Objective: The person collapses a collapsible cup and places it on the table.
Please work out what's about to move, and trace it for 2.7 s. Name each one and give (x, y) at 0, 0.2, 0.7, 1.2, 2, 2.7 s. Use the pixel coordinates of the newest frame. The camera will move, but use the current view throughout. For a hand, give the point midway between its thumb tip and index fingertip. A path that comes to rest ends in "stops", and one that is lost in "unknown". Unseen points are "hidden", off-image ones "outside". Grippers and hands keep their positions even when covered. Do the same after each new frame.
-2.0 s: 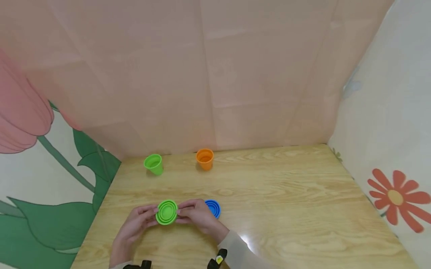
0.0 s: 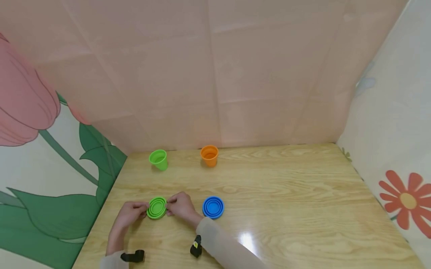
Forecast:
left hand: (156, 206) (155, 207) (156, 205) (149, 192) (158, 168) (158, 158)
right hand: (173, 207) (173, 207) (173, 208) (179, 193) (179, 170) (177, 160)

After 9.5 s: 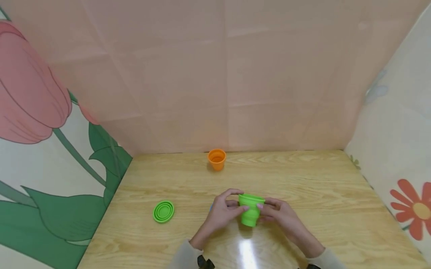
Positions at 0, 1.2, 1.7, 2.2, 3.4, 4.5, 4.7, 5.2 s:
left hand: (255, 201) (250, 202) (251, 203) (253, 206) (253, 211) (254, 212) (252, 210) (248, 206)
right hand: (266, 204) (265, 206) (266, 209) (266, 209) (263, 213) (267, 210) (266, 210) (263, 211)

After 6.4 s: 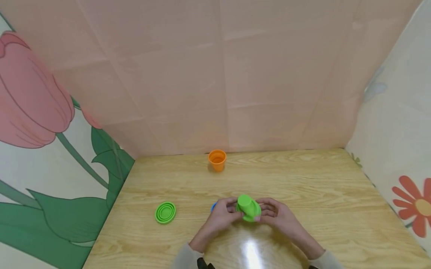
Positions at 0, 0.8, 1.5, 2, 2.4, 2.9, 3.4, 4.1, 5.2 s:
green collapsible cup: (249, 208) (248, 208) (252, 209) (250, 210) (249, 208) (250, 209) (252, 209) (254, 213) (253, 217)

